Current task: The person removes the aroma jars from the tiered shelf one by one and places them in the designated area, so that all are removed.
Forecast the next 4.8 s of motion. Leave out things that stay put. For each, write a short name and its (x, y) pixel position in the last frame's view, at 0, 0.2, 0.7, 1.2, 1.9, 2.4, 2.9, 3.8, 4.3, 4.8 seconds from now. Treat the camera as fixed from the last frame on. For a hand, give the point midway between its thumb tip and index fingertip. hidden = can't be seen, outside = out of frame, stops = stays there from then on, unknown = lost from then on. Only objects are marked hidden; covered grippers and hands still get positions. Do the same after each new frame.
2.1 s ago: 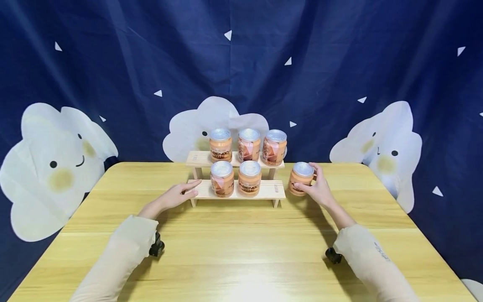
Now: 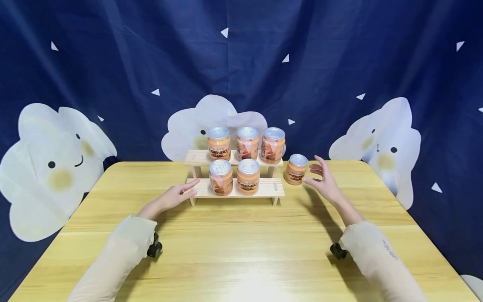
orange aroma jar with silver lid: (248, 177) (248, 177) (248, 177) (248, 176) (262, 179) (285, 179) (310, 181) (318, 175) stops
right hand: (309, 167) (298, 171) (264, 175) (249, 171) (263, 175) (287, 176) (312, 177) (322, 171) (324, 168) (328, 166)

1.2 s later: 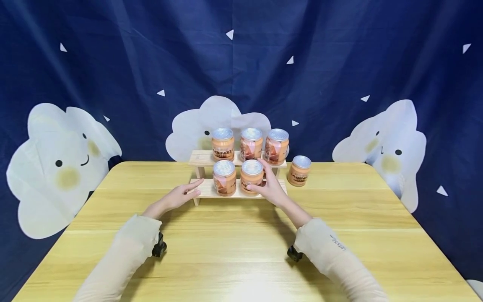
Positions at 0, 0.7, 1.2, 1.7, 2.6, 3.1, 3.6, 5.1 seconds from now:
orange aroma jar with silver lid: (251, 177) (265, 180) (289, 181) (313, 182) (322, 177) (322, 173) stops
right hand: (252, 172) (267, 176) (290, 177) (315, 178) (326, 173) (327, 169) (332, 167) (245, 175)

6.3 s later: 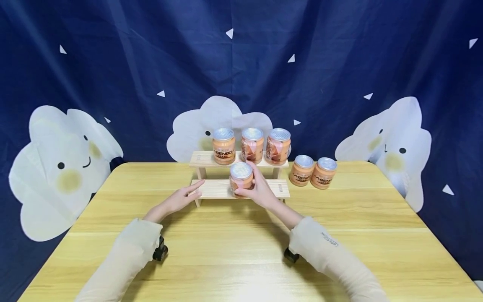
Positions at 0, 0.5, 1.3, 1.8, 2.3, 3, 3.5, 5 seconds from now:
orange aroma jar with silver lid: (241, 180) (270, 180) (320, 181) (347, 185) (348, 179) (345, 175) stops
orange aroma jar with silver lid: (278, 146) (278, 146) (278, 146) (278, 146) (278, 146) (278, 146) (278, 146) (293, 156)
right hand: (239, 175) (269, 177) (321, 178) (349, 180) (352, 174) (353, 169) (347, 153) (294, 150)

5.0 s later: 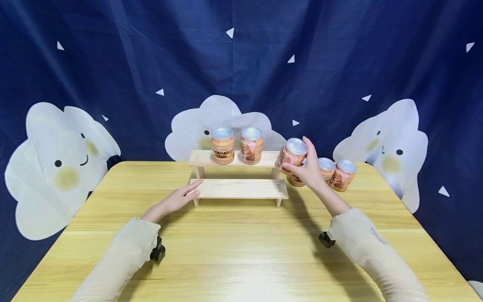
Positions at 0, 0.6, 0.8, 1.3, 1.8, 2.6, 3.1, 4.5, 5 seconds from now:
orange aroma jar with silver lid: (292, 156) (306, 174) (306, 183) (301, 190) stops
orange aroma jar with silver lid: (251, 145) (251, 145) (251, 145) (251, 145) (251, 145) (251, 145) (251, 145) (255, 148) (279, 155)
right hand: (293, 150) (308, 171) (307, 180) (301, 186) (301, 185) (292, 161) (269, 148) (255, 141) (279, 150)

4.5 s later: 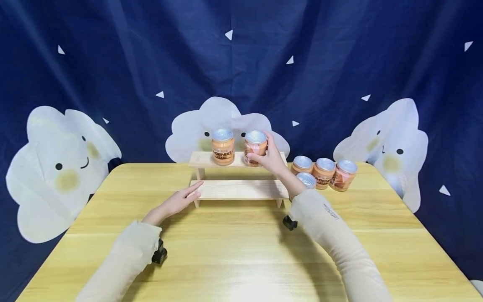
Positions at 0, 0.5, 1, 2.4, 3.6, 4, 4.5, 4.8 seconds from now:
orange aroma jar with silver lid: (255, 148) (279, 156) (311, 160) (328, 192) stops
right hand: (255, 142) (279, 151) (313, 155) (329, 188) (335, 174) (307, 160) (262, 145) (241, 144)

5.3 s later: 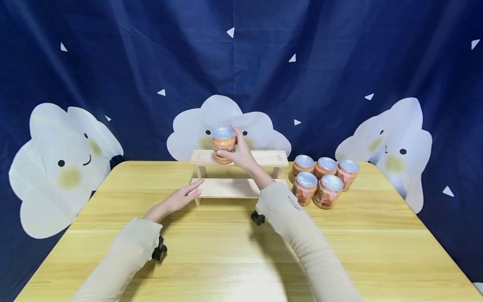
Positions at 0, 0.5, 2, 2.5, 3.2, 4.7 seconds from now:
orange aroma jar with silver lid: (224, 145) (232, 146) (322, 154) (358, 165) (358, 190) (353, 193)
right hand: (224, 138) (229, 139) (325, 147) (362, 159) (361, 185) (355, 189)

